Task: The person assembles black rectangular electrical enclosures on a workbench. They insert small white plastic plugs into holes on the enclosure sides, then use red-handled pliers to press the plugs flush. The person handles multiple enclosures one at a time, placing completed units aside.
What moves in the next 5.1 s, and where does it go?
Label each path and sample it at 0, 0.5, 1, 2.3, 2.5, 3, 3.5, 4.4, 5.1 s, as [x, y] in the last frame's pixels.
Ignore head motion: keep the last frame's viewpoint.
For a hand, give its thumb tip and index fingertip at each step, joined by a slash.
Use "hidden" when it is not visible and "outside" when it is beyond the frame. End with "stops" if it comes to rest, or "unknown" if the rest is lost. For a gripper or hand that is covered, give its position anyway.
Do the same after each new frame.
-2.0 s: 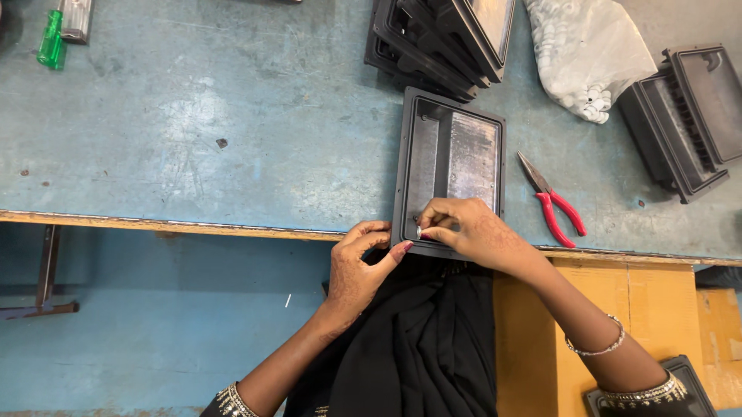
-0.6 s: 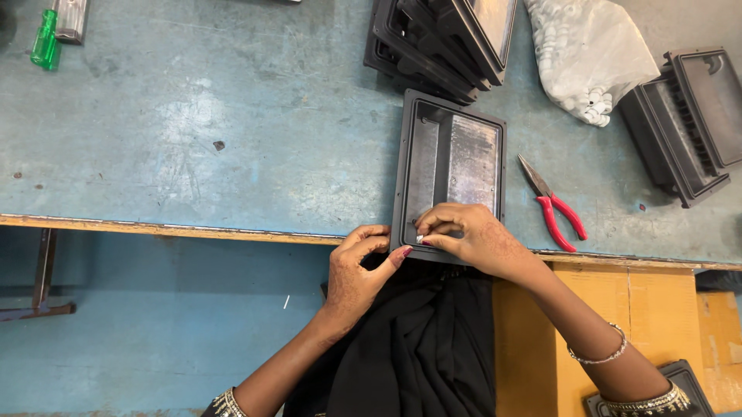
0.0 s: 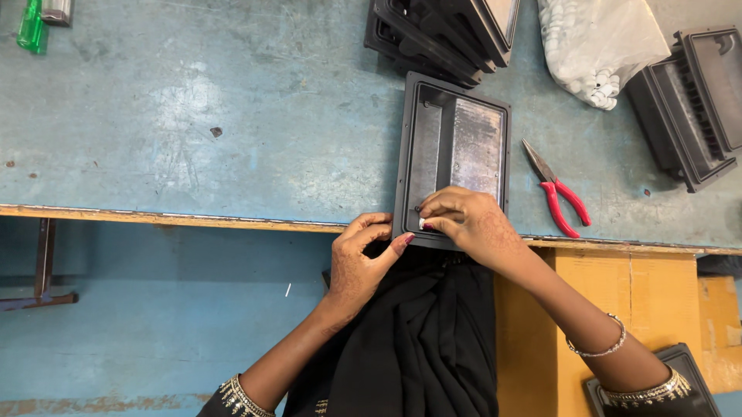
right hand: [430, 221]/[422, 213] [430, 225]/[422, 213] [429, 229]/[427, 219] [428, 226]/[424, 212] [430, 224]/[426, 210] [430, 226]/[425, 203] [432, 222]/[421, 195] [429, 223]/[421, 189] [429, 229]/[420, 197]

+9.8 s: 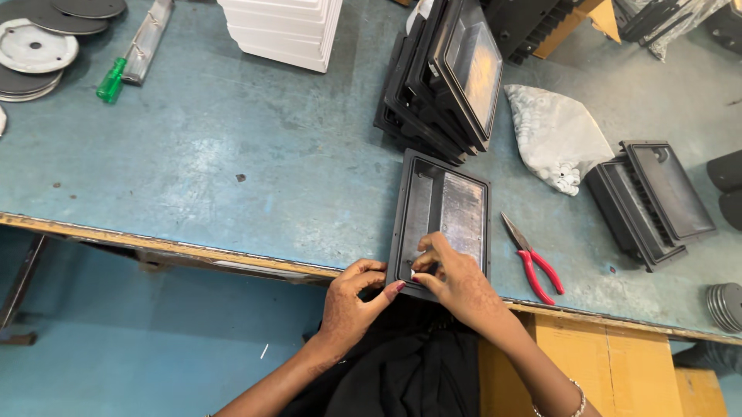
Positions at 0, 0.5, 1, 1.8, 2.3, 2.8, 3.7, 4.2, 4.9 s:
black rectangular enclosure: [442, 227] [445, 231] [456, 224] stops
right hand: [416, 277]/[424, 248] [418, 276]/[419, 249] [428, 266]/[424, 242] [452, 263]/[442, 236] [449, 287]/[432, 243] [447, 289]/[431, 248] [445, 289]/[434, 237] [443, 299]/[433, 247] [443, 296]/[429, 245]

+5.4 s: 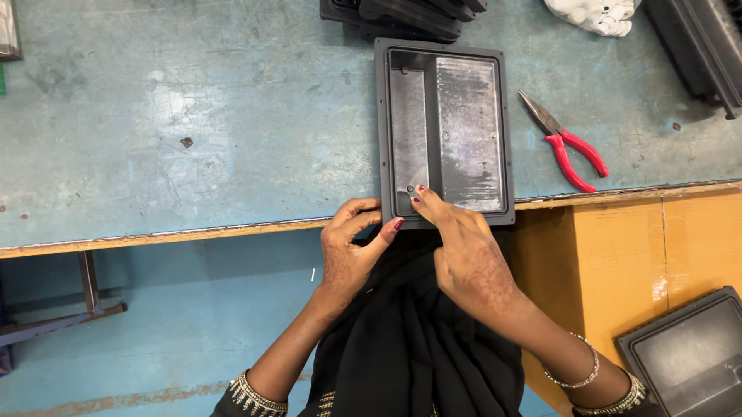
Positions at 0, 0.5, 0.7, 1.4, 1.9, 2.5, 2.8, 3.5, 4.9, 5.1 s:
black rectangular enclosure: [445, 134] [444, 136] [444, 135] [435, 135] [456, 141] [456, 153] [456, 153] [456, 153] [452, 143] [451, 137]
red-handled pliers: [559, 138] [559, 138] [559, 138] [559, 138] [559, 139] [622, 187] [496, 225] [455, 209] [442, 213] [436, 203]
left hand: [399, 225]/[388, 215] [399, 224]/[388, 215] [400, 224]/[387, 216] [397, 220]/[386, 212] [391, 214]/[387, 205] [377, 196]/[371, 169] [473, 209]/[487, 169] [463, 164]/[468, 148] [394, 211]/[376, 193] [394, 209]/[379, 201]
right hand: [449, 247]/[424, 187] [453, 244]/[435, 180] [447, 247]/[425, 187] [449, 222]/[432, 175] [559, 173]/[595, 150] [649, 203]/outside [496, 230]/[593, 154] [463, 230]/[498, 186] [444, 237]/[495, 154] [438, 229]/[487, 152]

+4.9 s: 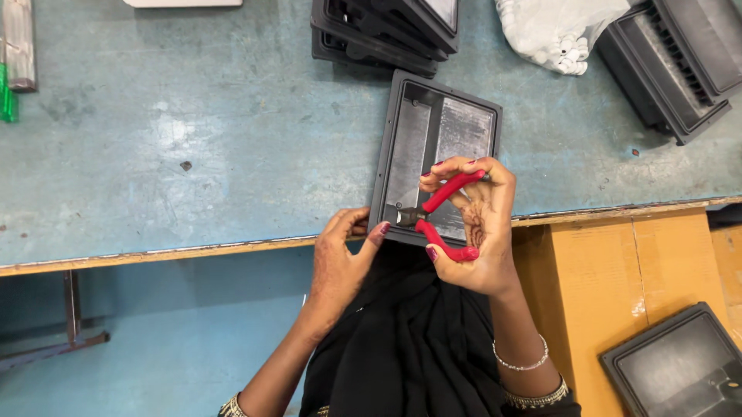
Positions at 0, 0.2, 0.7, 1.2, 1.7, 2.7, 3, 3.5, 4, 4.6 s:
red-handled pliers: [425, 217] [420, 208] [419, 189] [423, 170] [427, 220] [451, 191] [443, 199] [439, 200] [434, 204] [435, 208]
left hand: [385, 224]/[369, 208] [385, 222]/[371, 215] [384, 223]/[375, 220] [386, 224]/[374, 224] [385, 226]/[375, 225] [381, 220]/[365, 201] [439, 184]/[440, 169] [449, 163]/[447, 159] [444, 169]/[445, 172] [387, 218]/[371, 206]
right hand: [430, 243]/[471, 166] [424, 236]/[464, 165] [421, 195]/[440, 122] [441, 132]/[433, 93] [425, 252]/[456, 164] [471, 157]/[486, 124] [448, 180]/[470, 125] [456, 208]/[527, 112] [442, 221]/[499, 130] [440, 214]/[483, 160]

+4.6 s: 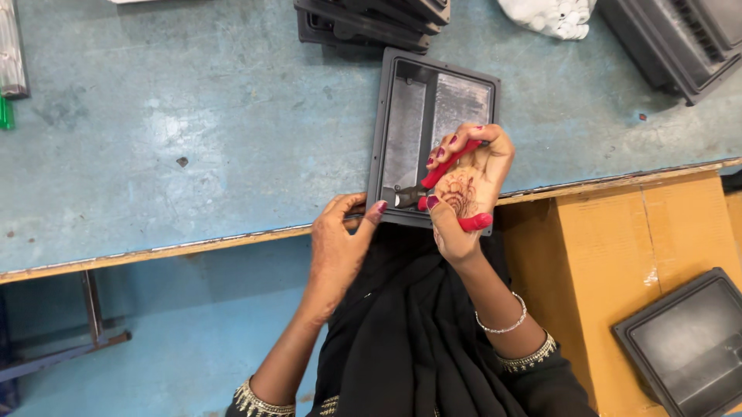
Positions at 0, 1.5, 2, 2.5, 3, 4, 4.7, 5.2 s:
red-handled pliers: [425, 192] [420, 183] [425, 201] [424, 163] [422, 154] [425, 169] [439, 165] [427, 208]
left hand: [382, 204]/[366, 193] [381, 210]/[372, 210] stops
right hand: [434, 198]/[475, 139] [436, 179]/[458, 101] [435, 204]/[470, 139] [440, 121]/[447, 74] [437, 96]/[433, 63] [443, 129]/[456, 75] [475, 121]/[486, 72] [433, 217]/[481, 146]

